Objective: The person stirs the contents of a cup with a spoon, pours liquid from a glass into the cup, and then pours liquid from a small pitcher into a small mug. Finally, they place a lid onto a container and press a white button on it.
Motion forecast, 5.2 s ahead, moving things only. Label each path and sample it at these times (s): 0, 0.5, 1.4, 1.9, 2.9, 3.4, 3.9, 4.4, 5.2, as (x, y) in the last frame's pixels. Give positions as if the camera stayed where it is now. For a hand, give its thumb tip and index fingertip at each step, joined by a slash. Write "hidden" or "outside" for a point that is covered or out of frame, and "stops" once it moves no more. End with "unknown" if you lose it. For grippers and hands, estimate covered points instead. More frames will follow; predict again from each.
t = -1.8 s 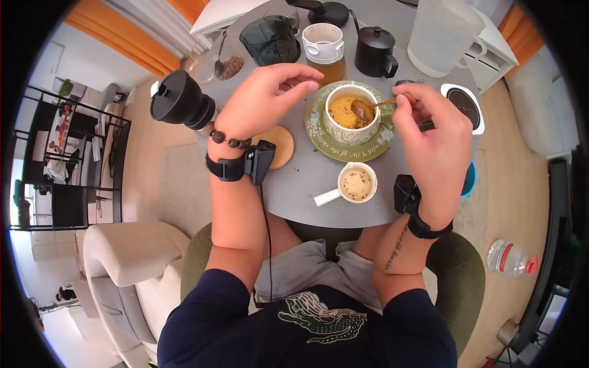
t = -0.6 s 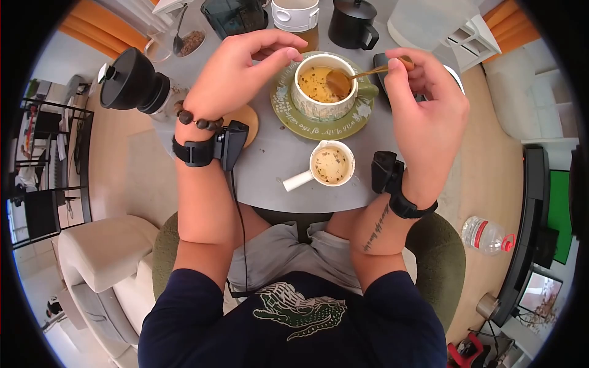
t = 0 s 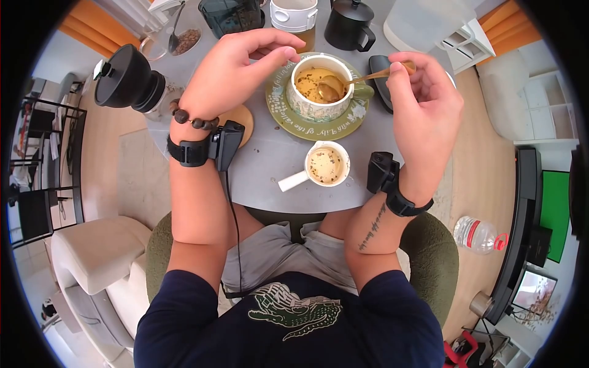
gold spoon: (362, 79) (358, 81) (334, 77) (356, 96) (351, 86) (336, 80) (324, 53) (322, 54) (329, 54)
left hand: (288, 52)/(299, 44) (288, 52)/(298, 44) (288, 51)/(297, 43) (292, 53)/(301, 48) (234, 83)/(246, 72) (235, 69)/(248, 58) (243, 65)/(256, 57) (231, 60)/(243, 54) (218, 51)/(233, 44)
right hand: (395, 66)/(393, 59) (388, 59)/(385, 53) (356, 63)/(354, 55) (387, 93)/(381, 82) (377, 84)/(373, 77) (353, 65)/(350, 63) (327, 21)/(331, 25) (323, 26)/(325, 29) (338, 26)/(340, 31)

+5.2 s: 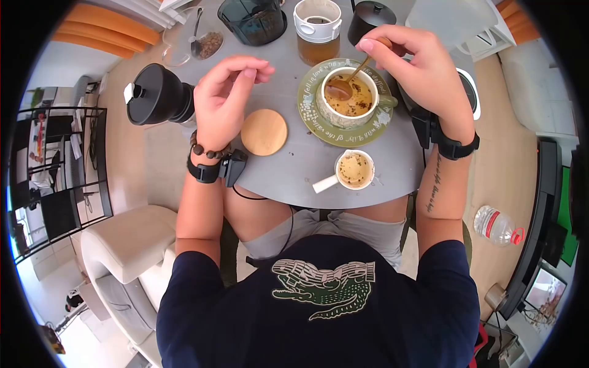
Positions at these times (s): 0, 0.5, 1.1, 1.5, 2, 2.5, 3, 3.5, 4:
gold spoon: (356, 72) (370, 72) (370, 72) (375, 75) (370, 79) (363, 75) (367, 73) (365, 68) (370, 74)
left hand: (250, 70)/(264, 62) (250, 89)/(258, 78) (200, 71)/(213, 97) (263, 96)/(251, 121) (279, 120)/(267, 134) (271, 119)/(260, 133) (280, 112)/(262, 131) stops
right hand: (364, 45)/(365, 46) (382, 46)/(382, 47) (382, 47)/(378, 45) (380, 51)/(384, 51) (378, 49)/(382, 49) (378, 46)/(381, 44) (380, 47)/(383, 43) (382, 43)/(384, 40) (386, 38)/(382, 43)

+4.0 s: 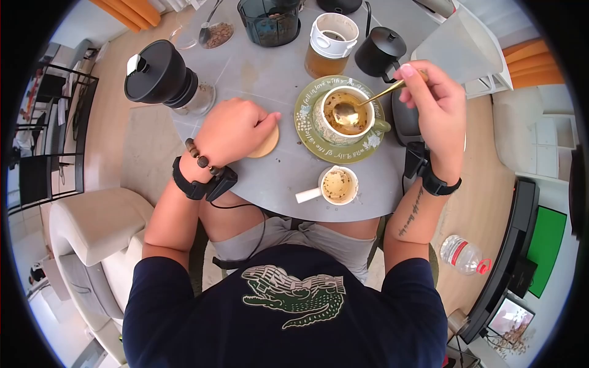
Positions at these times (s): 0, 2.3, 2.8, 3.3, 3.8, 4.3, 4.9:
right hand: (398, 68)/(391, 72) (410, 60)/(401, 63) (404, 62)/(396, 65) (394, 65)/(389, 68) (396, 69)/(391, 69) (390, 71)/(388, 69) (388, 71)/(386, 71)

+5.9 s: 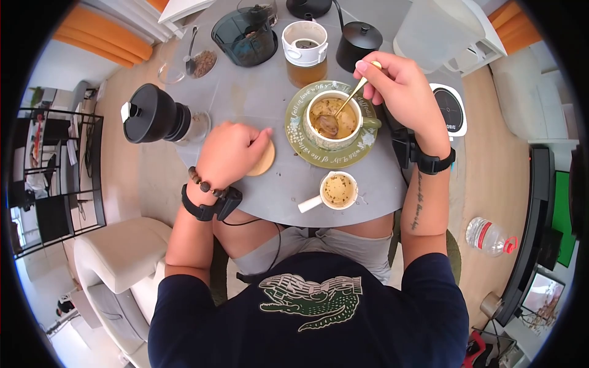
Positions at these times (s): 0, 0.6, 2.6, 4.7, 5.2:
gold spoon: (348, 100) (362, 87) (362, 84) (381, 67) (359, 89)
right hand: (358, 63)/(358, 78) (378, 47)/(373, 63) (375, 43)/(367, 61) (426, 36)/(404, 40) (366, 50)/(358, 66)

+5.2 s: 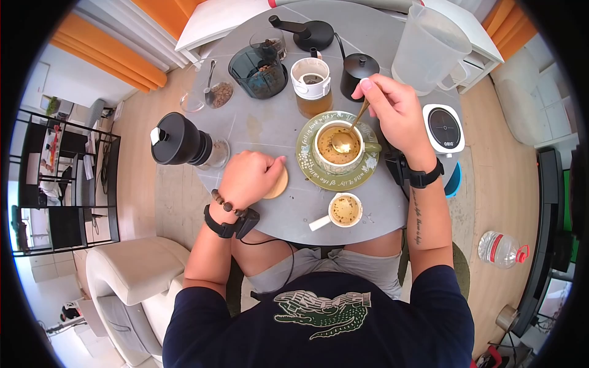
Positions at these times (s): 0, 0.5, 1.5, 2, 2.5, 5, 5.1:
gold spoon: (357, 119) (355, 121) (350, 120) (351, 124) (356, 119) (361, 75) (370, 96)
right hand: (361, 83)/(356, 97) (359, 85)/(357, 98) (354, 88)/(351, 96) (352, 90)/(351, 103) (364, 79)/(361, 97) (408, 60)/(384, 61) (408, 62)/(386, 69)

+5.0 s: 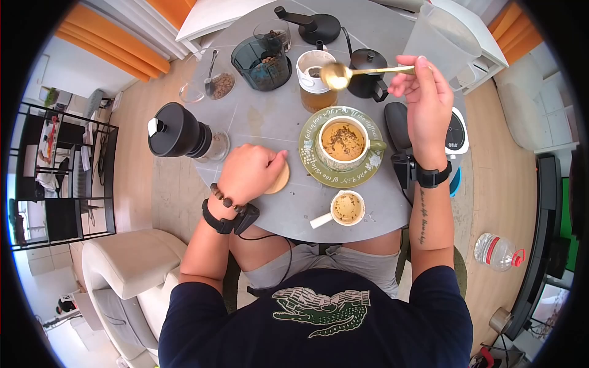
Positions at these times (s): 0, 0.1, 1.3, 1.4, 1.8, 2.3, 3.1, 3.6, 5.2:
gold spoon: (370, 71) (379, 93) (358, 112) (357, 113) (352, 120) (356, 122) (354, 117) (358, 113) (353, 127)
right hand: (420, 59)/(395, 58) (419, 60)/(396, 66) (367, 82)/(363, 90) (366, 84)/(363, 91) (355, 95)/(353, 99) (356, 92)/(356, 101) (362, 86)/(361, 97) (368, 82)/(367, 90) (354, 98)/(356, 104)

